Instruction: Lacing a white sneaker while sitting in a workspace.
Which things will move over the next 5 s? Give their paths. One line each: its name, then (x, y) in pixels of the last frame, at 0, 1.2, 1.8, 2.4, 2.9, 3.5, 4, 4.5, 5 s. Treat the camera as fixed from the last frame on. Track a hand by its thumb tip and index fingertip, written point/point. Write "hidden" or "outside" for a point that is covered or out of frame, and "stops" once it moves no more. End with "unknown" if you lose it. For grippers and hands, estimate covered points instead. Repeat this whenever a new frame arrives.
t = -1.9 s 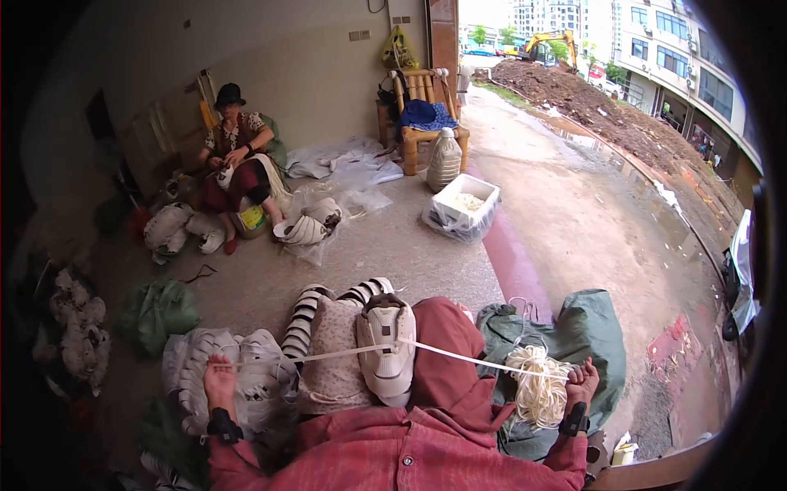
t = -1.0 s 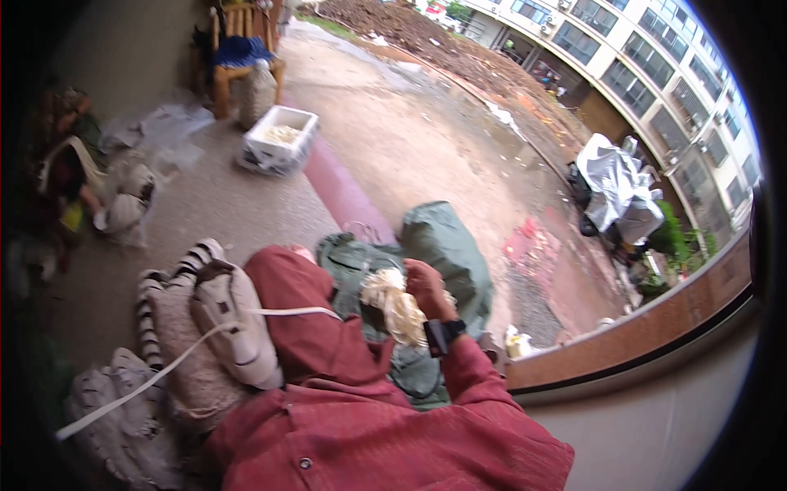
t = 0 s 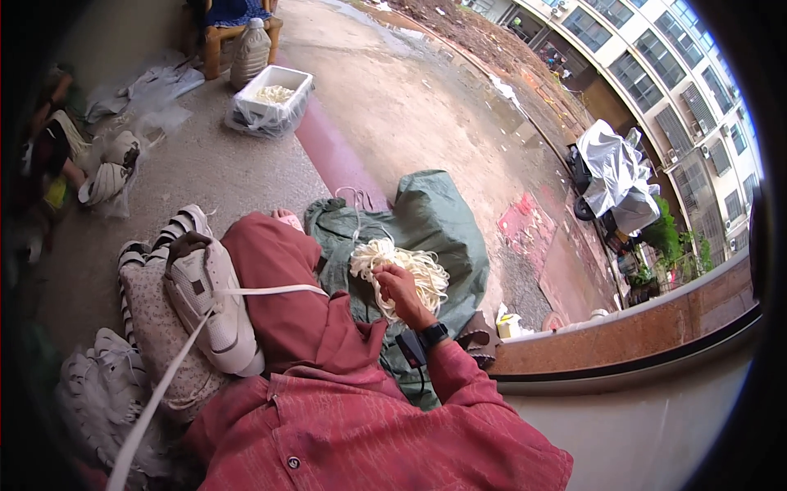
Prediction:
flat white shoelace: (214, 304) (190, 316) (221, 300) (207, 309) (212, 307) (202, 321) (208, 322) (223, 299) (221, 286)
bundle of cream shoelaces: (400, 277) (389, 278) (345, 303) stops
left hand: (253, 434)/(258, 434) (205, 432)/(215, 439) unknown
right hand: (378, 275)/(373, 272) (366, 282)/(360, 279) (316, 249)/(311, 241) (222, 305)/(226, 284) (226, 310)/(227, 291) (208, 299)/(204, 291) (208, 306)/(200, 303) (220, 213)/(221, 214) (269, 175)/(274, 184)

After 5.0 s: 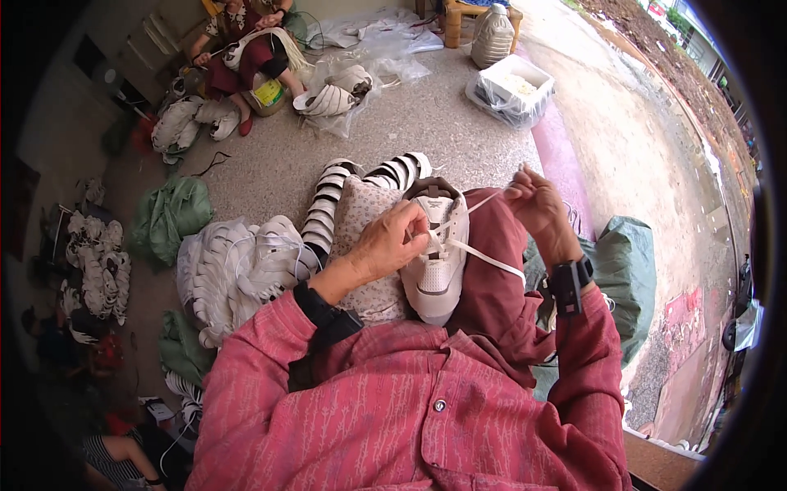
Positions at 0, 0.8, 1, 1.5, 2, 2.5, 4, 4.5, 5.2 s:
left hand: (424, 238)/(415, 231) (415, 219)/(416, 225) (414, 245)/(408, 243) (417, 257)/(431, 231) (422, 255)/(419, 246) (421, 264)/(422, 257) (424, 251)/(421, 243) (419, 249)/(426, 245) (424, 241)/(425, 238)
right hand: (525, 162)/(527, 171) (561, 183)/(555, 177) (606, 190)/(606, 181) (666, 202)/(666, 196) (643, 187)/(637, 177) (638, 173)/(631, 163) (673, 162)/(666, 151) (663, 148)/(656, 137) (671, 155)/(665, 145)

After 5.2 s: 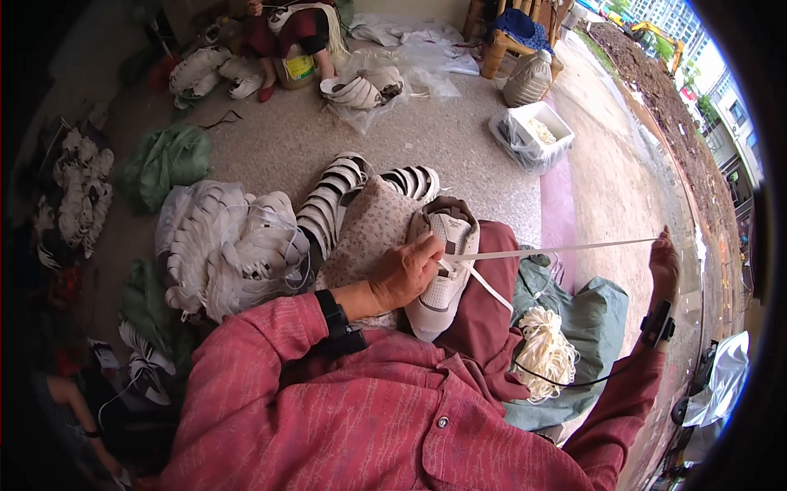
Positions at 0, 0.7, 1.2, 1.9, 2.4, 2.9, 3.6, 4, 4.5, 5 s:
flat white shoelace: (460, 258) (461, 260) (459, 261) (434, 256) (451, 263) (439, 260) (438, 260) (445, 268) (447, 261) (440, 258)
left hand: (433, 257)/(436, 255) (445, 310)/(441, 305) (459, 309)/(455, 313) (303, 229)/(300, 240) (454, 247)/(457, 241) (455, 253)/(460, 252) (451, 253)/(460, 257) (454, 262)/(456, 257) (352, 101)/(347, 100) (372, 261)/(380, 262)
right hand: (668, 235)/(665, 225) (686, 224)/(682, 212) (662, 244)/(659, 237) (553, 252)/(547, 250) (471, 265)/(467, 270) (472, 259)/(468, 268) (474, 265)/(472, 241) (469, 268)/(476, 248) (472, 264)/(473, 245) (491, 274)/(490, 261)

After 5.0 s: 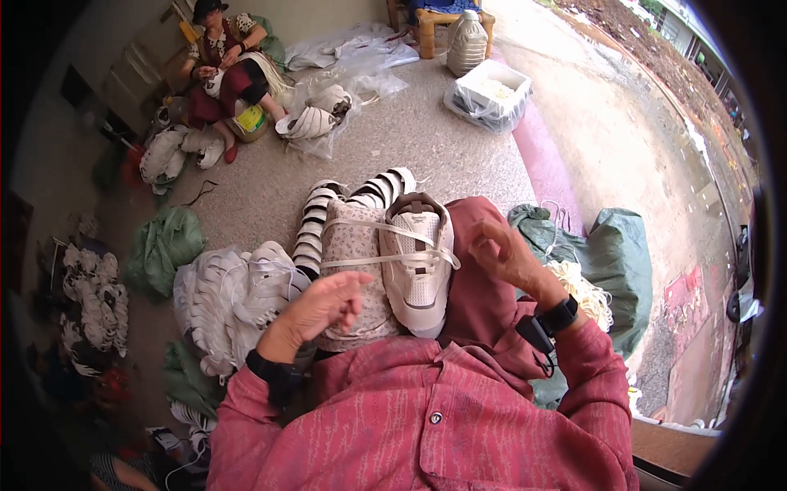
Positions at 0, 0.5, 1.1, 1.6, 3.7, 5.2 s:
left hand: (352, 281)/(364, 278) (361, 260)/(378, 245) (249, 235)/(264, 232) (180, 260)/(188, 239) (400, 253)/(394, 261) (392, 262)/(391, 240)
right hand: (475, 252)/(469, 240) (460, 241)/(452, 228) (443, 240)/(440, 227) (432, 229)/(436, 225) (535, 258)/(535, 262) (407, 253)/(400, 247)

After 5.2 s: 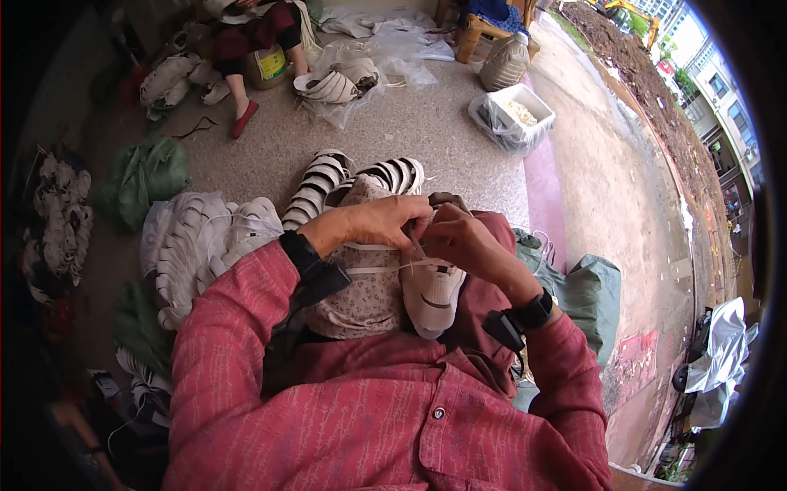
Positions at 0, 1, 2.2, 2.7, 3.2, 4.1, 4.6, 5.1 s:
flat white shoelace: (427, 261) (447, 243) (456, 251) (451, 251) (474, 249) (448, 256) (442, 256) (437, 257)
left hand: (409, 255)/(414, 233) (430, 248)/(419, 252) (450, 215)/(453, 208) (452, 220)/(459, 206) (461, 250)/(455, 239) (120, 192)/(137, 180) (431, 239)/(432, 233) (432, 237)/(428, 233)
right hand: (430, 250)/(425, 242) (592, 188)/(590, 187) (497, 278)/(497, 268) (448, 282)/(442, 277) (578, 255)/(563, 257) (600, 293)/(599, 282) (477, 261)/(480, 254) (454, 248)/(458, 246)

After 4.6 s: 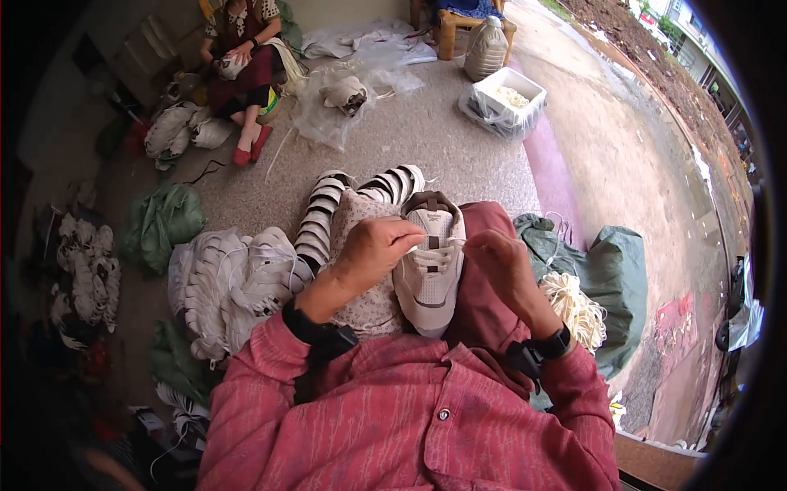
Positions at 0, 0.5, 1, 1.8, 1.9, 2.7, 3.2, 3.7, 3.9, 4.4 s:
left hand: (415, 239)/(417, 234) (420, 238)/(416, 234) (420, 242)/(417, 241) (422, 245)/(422, 244) (421, 244)/(420, 241) (422, 243)/(429, 198) (424, 249)/(440, 200) (425, 247)/(440, 204) (421, 246)/(437, 206) (417, 247)/(414, 237)
right hand: (469, 254)/(470, 246) (445, 244)/(450, 242) (452, 252)/(453, 245) (446, 250)/(444, 248) (445, 251)/(445, 247) (452, 255)/(446, 242) (452, 254)/(450, 247) (448, 251)/(447, 248) (438, 251)/(436, 249) (434, 237)/(431, 246)

